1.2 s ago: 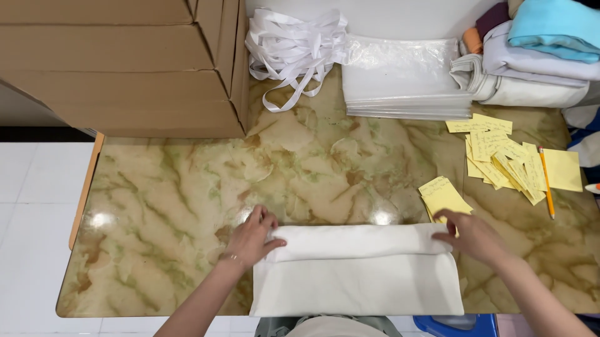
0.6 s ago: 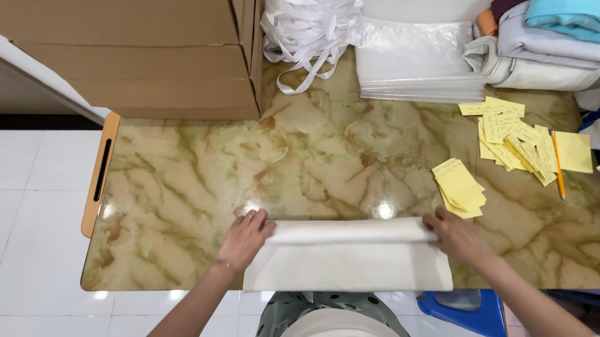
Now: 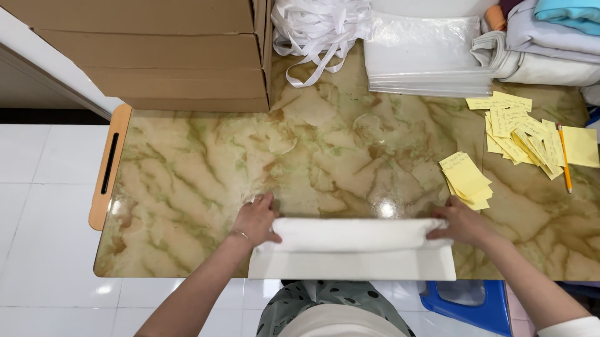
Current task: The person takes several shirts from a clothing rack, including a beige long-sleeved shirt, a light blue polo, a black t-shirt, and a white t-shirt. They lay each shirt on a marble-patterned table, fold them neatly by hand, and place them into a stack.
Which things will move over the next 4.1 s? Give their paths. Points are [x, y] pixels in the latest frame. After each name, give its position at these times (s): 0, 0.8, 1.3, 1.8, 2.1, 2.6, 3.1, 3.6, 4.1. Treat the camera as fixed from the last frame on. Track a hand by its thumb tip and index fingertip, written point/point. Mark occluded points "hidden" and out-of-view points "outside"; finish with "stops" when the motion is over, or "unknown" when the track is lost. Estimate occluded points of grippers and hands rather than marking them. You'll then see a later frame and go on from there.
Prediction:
white folded shirt: [354, 243] [337, 254] [344, 232] [347, 240] [344, 240] [338, 236] [335, 226] [340, 236] [335, 253]
left hand: [281, 241]/[275, 217] [262, 256]/[252, 227] [243, 222]/[254, 212] [270, 259]/[266, 217] [255, 240]/[259, 213] [268, 231]/[261, 201] [236, 222]/[250, 215] [269, 233]/[262, 207] [246, 271]/[252, 240]
right hand: [426, 239]/[434, 217] [412, 260]/[421, 240] [428, 213]/[429, 202] [418, 232]/[424, 192] [420, 237]/[426, 208] [418, 228]/[426, 213] [410, 236]/[417, 217] [403, 249]/[404, 220] [424, 260]/[420, 244]

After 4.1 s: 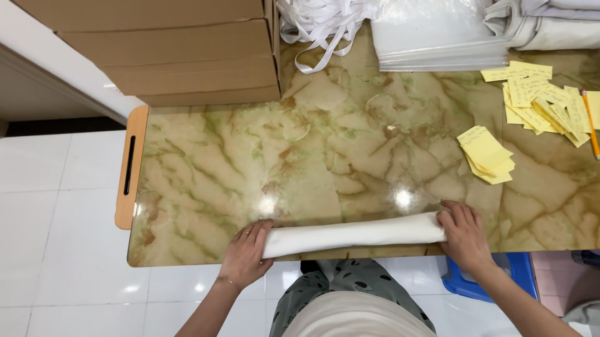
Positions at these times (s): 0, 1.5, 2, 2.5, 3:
white folded shirt: [354, 235] [398, 200] [415, 196] [407, 188] [416, 180]
left hand: [267, 257]/[272, 226] [454, 233]/[459, 225] [393, 243]/[377, 192] [400, 222]/[388, 199] [408, 192]/[381, 177]
right hand: [446, 238]/[441, 222] [399, 226]/[386, 219] [449, 192]/[434, 210] [435, 168]/[428, 183] [440, 163]/[447, 177]

